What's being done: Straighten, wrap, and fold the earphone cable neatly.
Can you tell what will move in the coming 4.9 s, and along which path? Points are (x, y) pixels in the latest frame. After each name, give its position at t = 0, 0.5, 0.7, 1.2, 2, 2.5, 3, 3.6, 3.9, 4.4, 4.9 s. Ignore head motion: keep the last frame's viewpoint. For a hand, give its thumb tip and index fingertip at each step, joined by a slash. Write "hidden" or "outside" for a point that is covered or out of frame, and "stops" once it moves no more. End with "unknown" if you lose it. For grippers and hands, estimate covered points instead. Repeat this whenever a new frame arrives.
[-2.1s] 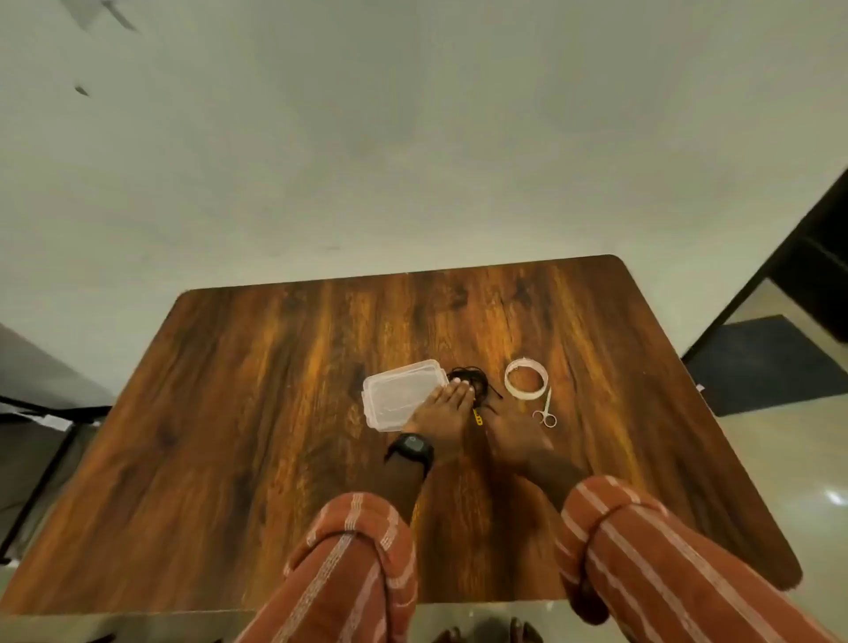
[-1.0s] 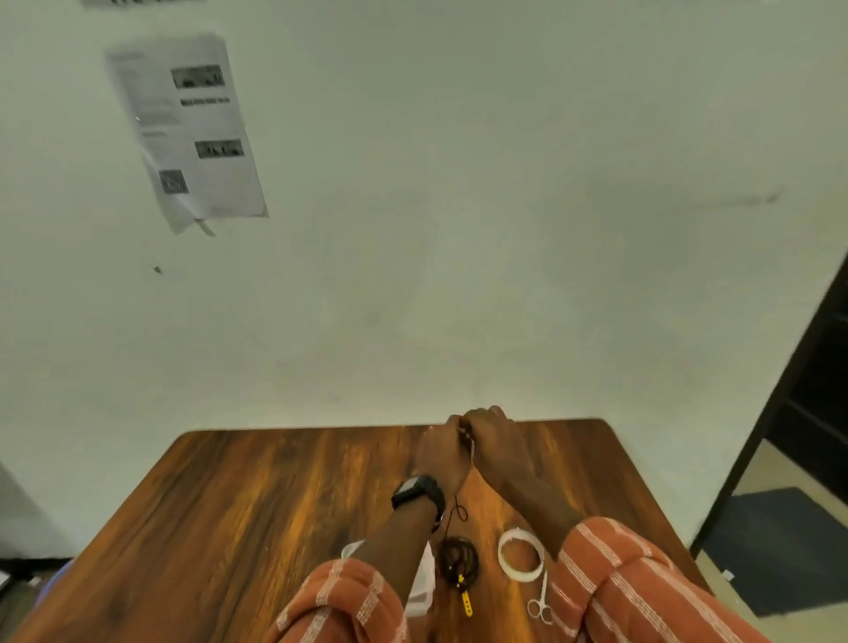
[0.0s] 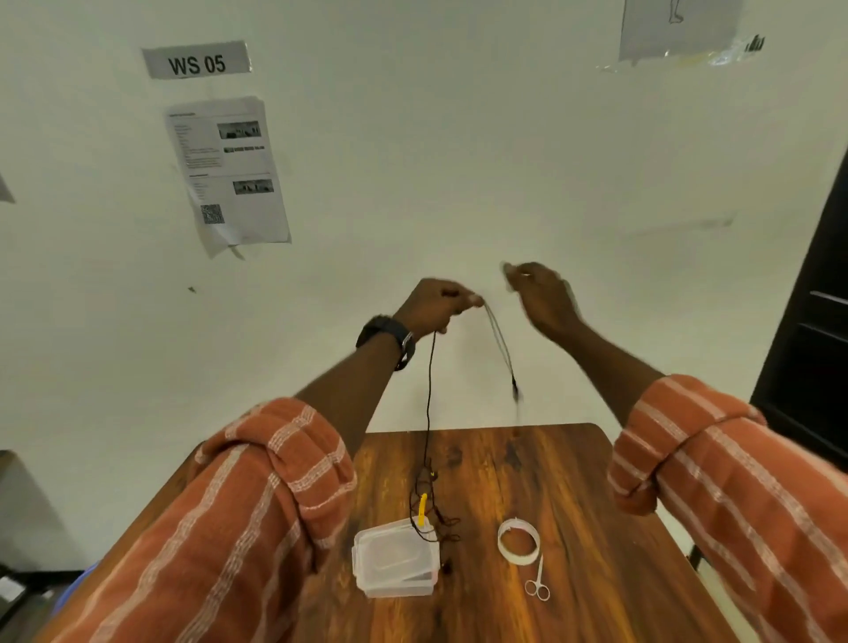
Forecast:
black earphones with yellow tag: (429, 424) (387, 360) (378, 352) (379, 314) (424, 317) (421, 301) (405, 330) (439, 291) (443, 291) (446, 247) (443, 268)
left hand: (473, 298)/(475, 303) (399, 277)/(401, 284) (436, 264)/(435, 272) (361, 317)/(365, 312) (409, 287)/(421, 280) (412, 270)/(414, 267) (396, 258)/(412, 242) (352, 246)/(340, 250) (341, 238)/(331, 246) (309, 279)/(304, 284) (205, 305)/(208, 317)
right hand: (505, 267)/(501, 291) (522, 291)/(530, 311) (469, 269)/(468, 300) (516, 300)/(520, 315) (447, 303)/(438, 305) (434, 285)/(434, 284) (413, 277)/(413, 267) (497, 270)/(507, 284) (510, 266)/(506, 274) (553, 234)/(554, 241) (580, 248)/(583, 234)

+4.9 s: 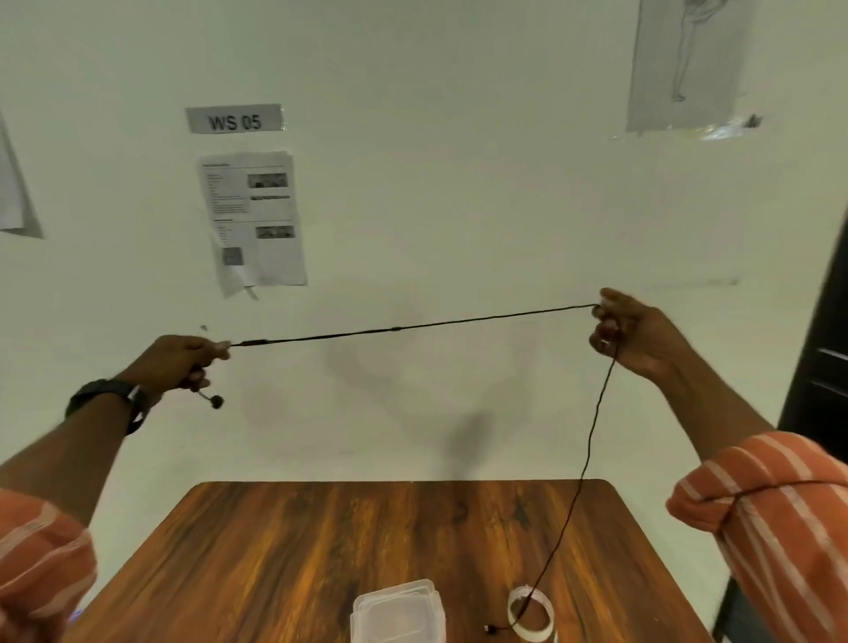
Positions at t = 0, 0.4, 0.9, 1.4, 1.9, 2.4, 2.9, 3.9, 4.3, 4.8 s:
black earphones with yellow tag: (464, 321) (399, 401) (458, 371) (438, 358) (469, 339) (491, 356) (437, 323) (464, 343) (446, 373) (452, 344)
left hand: (226, 348)/(227, 360) (309, 310)/(308, 325) (418, 306)/(424, 323) (396, 233)/(399, 214) (447, 314)/(495, 331) (446, 335)/(451, 335) (421, 249)/(450, 257) (435, 276)/(471, 285) (452, 349)/(455, 337) (433, 280)/(472, 282)
right hand: (601, 307)/(603, 294) (522, 351)/(526, 338) (442, 295)/(440, 315) (445, 369)/(428, 375) (487, 309)/(481, 326) (514, 346)/(500, 368) (463, 409)/(448, 413) (473, 380)/(458, 396) (506, 386)/(491, 404) (474, 382)/(464, 400)

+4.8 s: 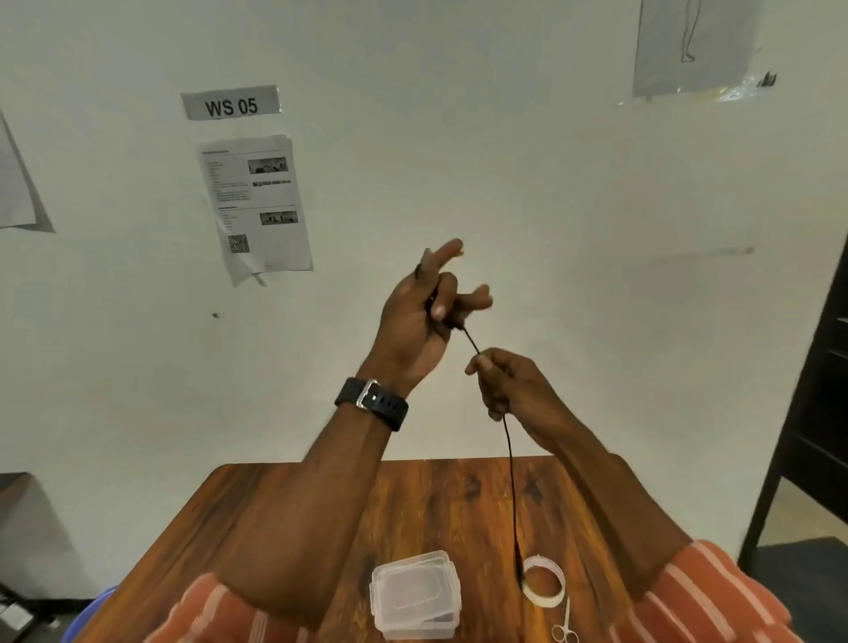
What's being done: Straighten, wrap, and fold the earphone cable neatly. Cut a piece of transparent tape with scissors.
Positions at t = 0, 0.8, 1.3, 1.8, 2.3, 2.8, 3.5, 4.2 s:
black earphones with yellow tag: (454, 321) (457, 342) (465, 423) (464, 441) (465, 515) outside outside outside
white tape roll: (542, 581) (542, 581) (542, 581) (542, 581) (542, 581) (542, 581) (542, 581) (508, 571)
left hand: (433, 256)/(472, 258) (430, 303)/(470, 307) (460, 390)/(492, 434) (453, 400)/(451, 429) (455, 500)/(455, 511) outside outside (444, 589)/(441, 575)
right hand: (478, 358)/(468, 375) (469, 405)/(459, 422) (480, 387)/(478, 403) (456, 399)/(448, 436) (476, 504)/(471, 515) outside outside (508, 592)/(512, 594)

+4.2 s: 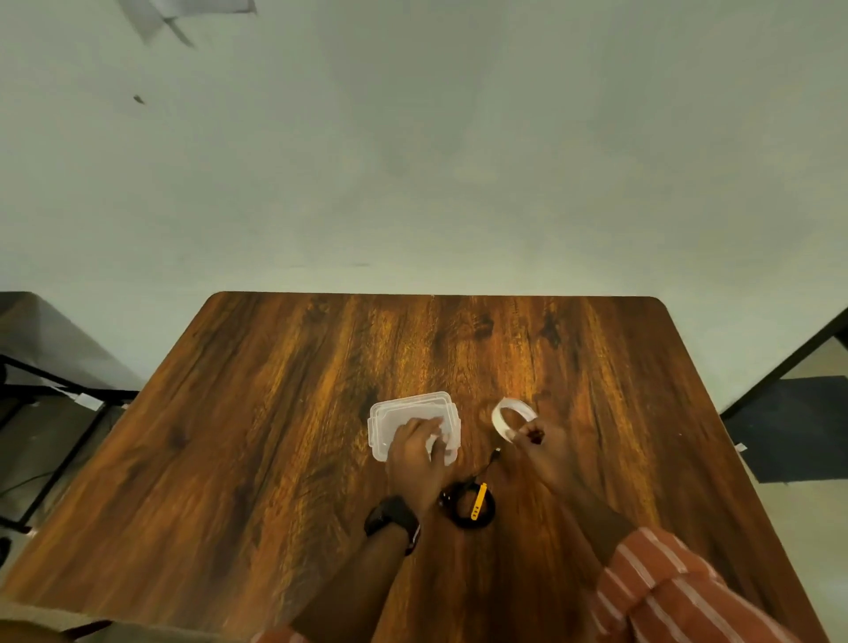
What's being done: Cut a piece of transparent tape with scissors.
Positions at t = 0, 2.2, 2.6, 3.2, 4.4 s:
white tape roll: (514, 420) hidden hidden hidden (432, 344)
small silver scissors: (566, 460) (566, 460) hidden hidden (470, 311)

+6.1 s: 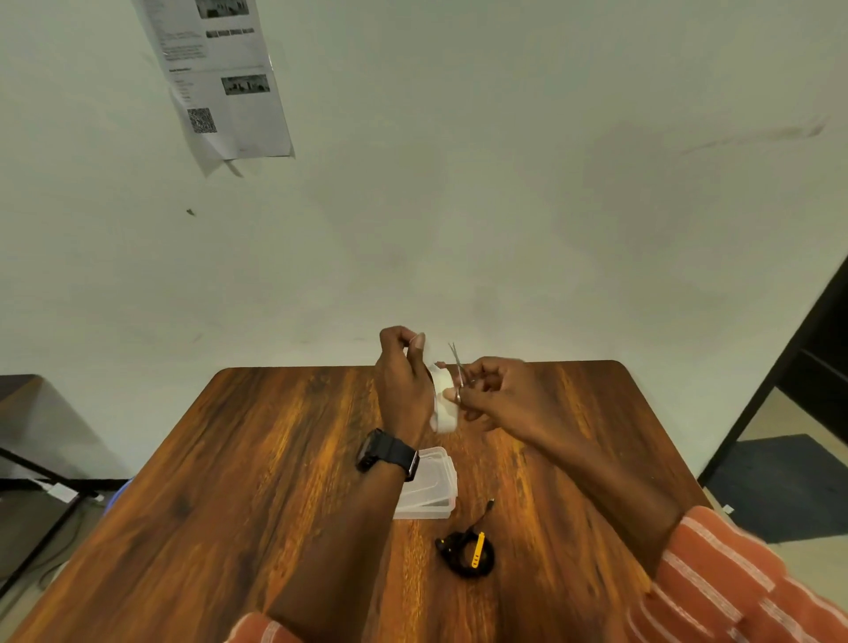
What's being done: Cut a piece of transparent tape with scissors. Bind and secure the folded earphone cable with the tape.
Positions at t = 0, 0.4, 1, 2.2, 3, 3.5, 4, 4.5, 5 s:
white tape roll: (444, 399) (431, 395) (426, 386) hidden (548, 515) stops
small silver scissors: (460, 374) (462, 368) (448, 365) (528, 490) (538, 458) (533, 459) stops
small piece of white tape: hidden hidden hidden (440, 436) (461, 442) (479, 429) (497, 459) (565, 600) (561, 627)
left hand: (416, 335)/(412, 340) (421, 332)/(416, 328) (403, 323)/(401, 321) (428, 429)/(429, 429) (453, 432)/(447, 433) (472, 429)/(478, 419) (489, 459)/(497, 453) (473, 540)/(472, 516) (474, 574)/(466, 552)
right hand: (450, 391)/(459, 381) (464, 384)/(468, 376) (452, 391)/(454, 383) (533, 495)/(536, 502) (543, 468)/(547, 474) (491, 433)/(478, 457) (506, 469)/(506, 467) (558, 610)/(557, 611) (557, 637)/(556, 637)

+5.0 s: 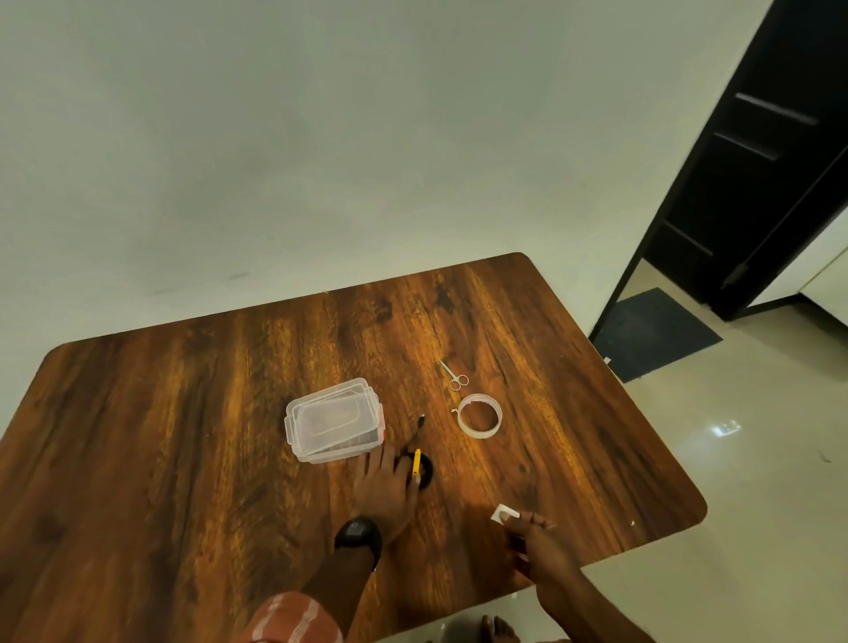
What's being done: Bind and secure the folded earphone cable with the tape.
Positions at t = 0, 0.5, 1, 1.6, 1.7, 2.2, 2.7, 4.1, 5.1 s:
black earphones with yellow tag: (416, 469) (416, 461) (434, 471) (426, 456) (419, 448) (418, 446) (419, 431) (395, 377) (425, 358)
small piece of white tape: (505, 514) (490, 507) (435, 482) (436, 451) (434, 444) (416, 416) (413, 387) (391, 331) (412, 311)
left hand: (418, 492)/(407, 473) (413, 492)/(410, 477) (422, 484)/(424, 466) (427, 499)/(424, 476) (429, 479)/(424, 472) (393, 416)/(402, 409) (404, 406)/(406, 365) (369, 343)/(376, 334) (389, 326)/(394, 315)
right hand: (502, 524)/(501, 524) (487, 518)/(485, 517) (429, 489)/(429, 487) (422, 466)/(425, 458) (422, 460)/(426, 449) (413, 429)/(408, 421) (414, 402)/(401, 401) (383, 364)/(379, 333) (407, 312)/(399, 314)

